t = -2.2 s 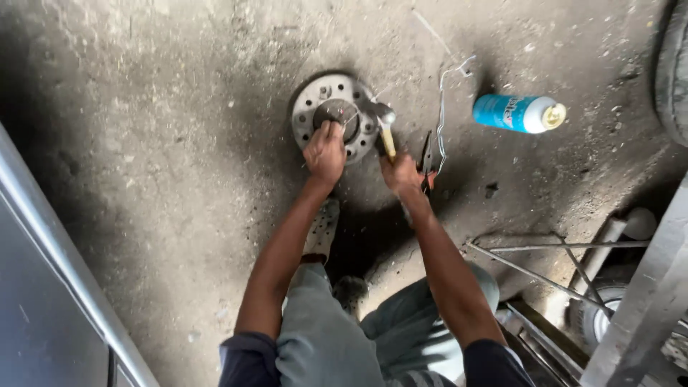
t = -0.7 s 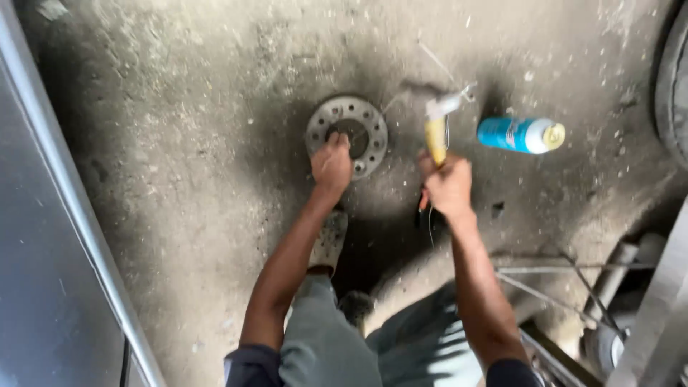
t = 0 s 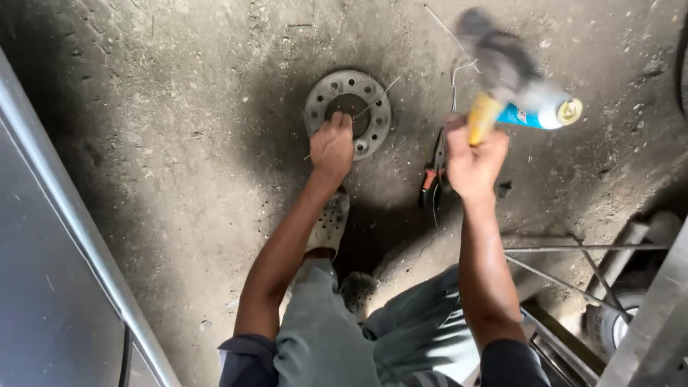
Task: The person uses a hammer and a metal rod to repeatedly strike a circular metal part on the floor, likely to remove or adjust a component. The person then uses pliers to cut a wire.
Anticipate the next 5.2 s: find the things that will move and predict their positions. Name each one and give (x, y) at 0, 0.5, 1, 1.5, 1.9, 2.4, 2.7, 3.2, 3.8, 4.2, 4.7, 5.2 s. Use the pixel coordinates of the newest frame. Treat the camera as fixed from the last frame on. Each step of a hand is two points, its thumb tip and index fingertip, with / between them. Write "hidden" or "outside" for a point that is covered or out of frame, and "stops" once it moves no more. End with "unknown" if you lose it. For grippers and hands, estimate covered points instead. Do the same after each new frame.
ball-peen hammer with yellow handle: (486, 108) (425, 124) (412, 119) (398, 129) (499, 155) (486, 136) (410, 127) (421, 135) (427, 155) (464, 146) (493, 132) (431, 135)
thin metal wire rod: (358, 114) (357, 128) (360, 118) (358, 114) (358, 124) (357, 118) (361, 125) (379, 167) (402, 162) (403, 146) (411, 96) (409, 88)
left hand: (347, 136)/(345, 127) (341, 134)/(340, 127) (342, 134)/(343, 130) (344, 133)/(343, 132) (336, 136)/(339, 132) (343, 133)/(345, 134) (340, 143)/(341, 140) (382, 140)/(385, 144) (373, 115)/(374, 80) (364, 117)/(364, 113) (360, 114)/(353, 114) (372, 118)/(365, 118)
right hand: (445, 130)/(447, 144) (418, 142)/(422, 152) (406, 152)/(408, 156) (398, 154)/(409, 157) (457, 133)/(455, 155) (446, 132)/(447, 148) (401, 144)/(411, 154) (380, 163)/(397, 164) (400, 190)/(411, 183) (436, 165)/(439, 167) (468, 149)/(460, 169) (417, 143)/(410, 147)

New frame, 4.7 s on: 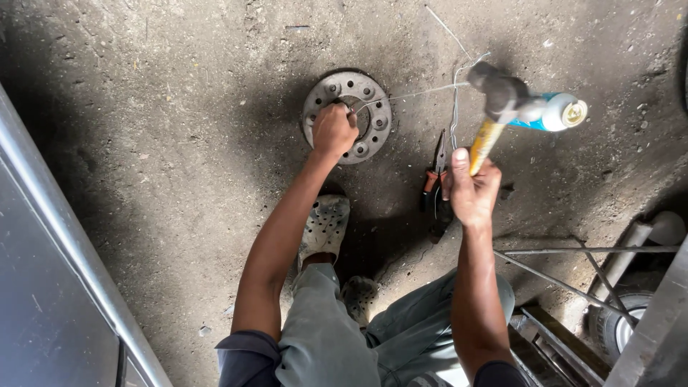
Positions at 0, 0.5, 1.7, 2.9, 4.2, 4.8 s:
ball-peen hammer with yellow handle: (487, 134) (424, 136) (489, 161) (443, 108) (477, 110) (445, 100)
thin metal wire rod: (403, 96) (402, 88) (396, 83) (394, 75) (387, 74) (397, 75)
left hand: (352, 115)/(344, 115) (364, 120)/(357, 119) (362, 116)/(350, 123) (364, 123)/(350, 120) (357, 121)/(343, 117) (365, 125)/(350, 114)
right hand: (461, 152)/(454, 172) (410, 146)/(403, 150) (446, 145)/(445, 154) (430, 144)/(426, 150) (441, 149)/(443, 159) (435, 134)/(433, 136)

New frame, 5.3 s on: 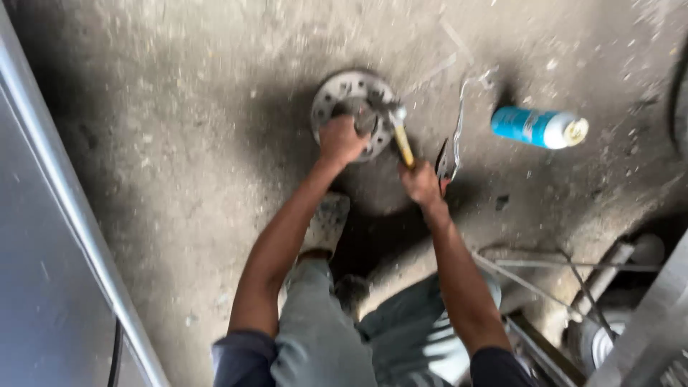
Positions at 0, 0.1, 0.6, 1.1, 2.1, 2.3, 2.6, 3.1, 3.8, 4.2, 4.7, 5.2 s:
ball-peen hammer with yellow handle: (402, 140) (400, 146) (515, 154) (441, 140) (406, 141) (410, 118) (530, 189) (524, 145) (548, 180) (401, 139) (535, 197) (403, 139)
thin metal wire rod: (414, 86) (411, 95) (397, 86) (400, 88) (407, 92) (394, 78) (403, 85) (403, 94) (402, 94) (405, 85) (399, 94) (402, 92)
right hand: (400, 167)/(408, 172) (401, 174)/(409, 176) (468, 160)/(472, 175) (430, 167)/(431, 173) (402, 163)/(406, 166) (407, 169)/(412, 171) (456, 154)/(458, 162) (460, 151)/(462, 167) (479, 158)/(484, 173) (400, 175)/(408, 178) (471, 163)/(468, 169) (399, 170)/(408, 173)

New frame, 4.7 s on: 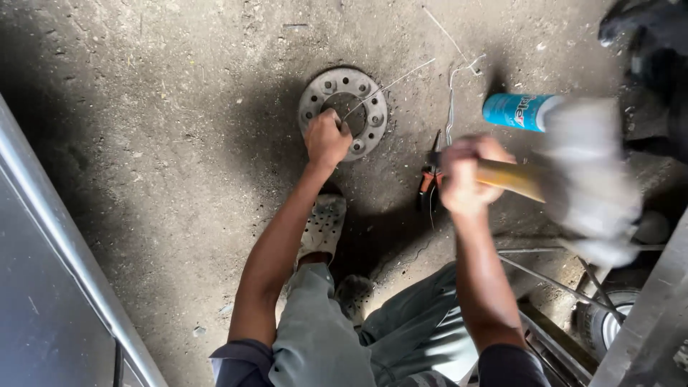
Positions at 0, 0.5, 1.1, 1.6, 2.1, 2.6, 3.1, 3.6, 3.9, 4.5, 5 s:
ball-peen hammer with yellow handle: (527, 181) (396, 131) (509, 119) (397, 123) (457, 147) (535, 133) (395, 126) (590, 165) (406, 132) (402, 125) (519, 174)
left hand: (346, 125)/(339, 127) (349, 125)/(343, 127) (350, 124)/(344, 128) (353, 119)/(344, 123) (350, 125)/(343, 132) (352, 123)/(343, 128) (352, 110)/(341, 118) (352, 114)/(344, 120) (353, 109)/(342, 113) (354, 113)/(347, 116) (354, 116)/(346, 121)
right hand: (462, 150)/(459, 157) (393, 162)/(402, 165) (461, 133)/(465, 153) (399, 167)/(404, 164) (426, 155)/(426, 152) (454, 132)/(465, 147) (407, 154)/(411, 155) (491, 132)/(487, 148) (406, 161)/(412, 161) (404, 151)/(412, 151) (451, 141)/(452, 153)

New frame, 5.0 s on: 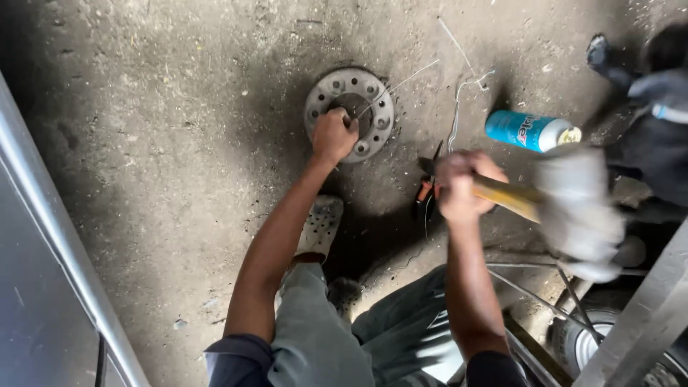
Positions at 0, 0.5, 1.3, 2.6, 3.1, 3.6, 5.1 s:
ball-peen hammer with yellow handle: (521, 201) (471, 122) (536, 153) (538, 135) (404, 121) (394, 131) (614, 209)
thin metal wire rod: (392, 87) (393, 91) (385, 86) (381, 86) (380, 76) (381, 75) (386, 90)
right hand: (456, 162)/(457, 174) (446, 151)/(444, 158) (471, 151)/(469, 165) (479, 141)/(476, 156) (403, 149)/(411, 156) (397, 156)/(399, 159) (550, 171)/(539, 176)

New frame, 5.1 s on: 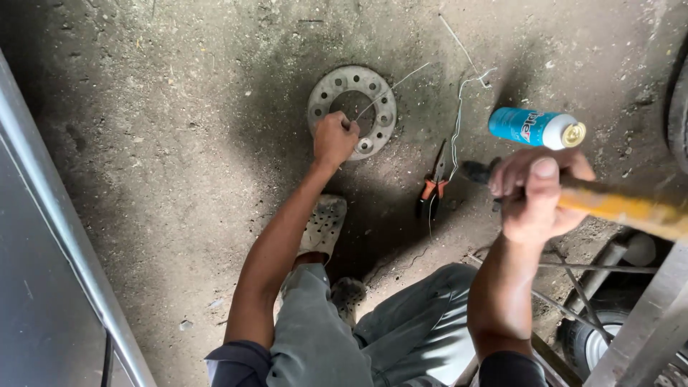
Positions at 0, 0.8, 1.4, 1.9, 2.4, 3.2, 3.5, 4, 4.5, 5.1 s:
ball-peen hammer with yellow handle: (613, 204) (446, 140) (564, 182) (480, 96) (414, 108) (472, 103) (466, 152) (412, 127) (604, 166) (517, 94)
thin metal wire rod: (388, 89) (384, 86) (390, 90) (386, 68) (386, 72) (386, 79) (391, 86) (388, 82) (386, 85) (382, 73)
right hand: (549, 167)/(539, 173) (419, 152)/(422, 149) (487, 159)/(486, 154) (455, 125)/(460, 142) (407, 147)/(413, 158) (456, 138)/(458, 140) (437, 149)/(439, 152) (405, 154)/(413, 157) (513, 149)/(512, 161) (473, 127)/(477, 138)

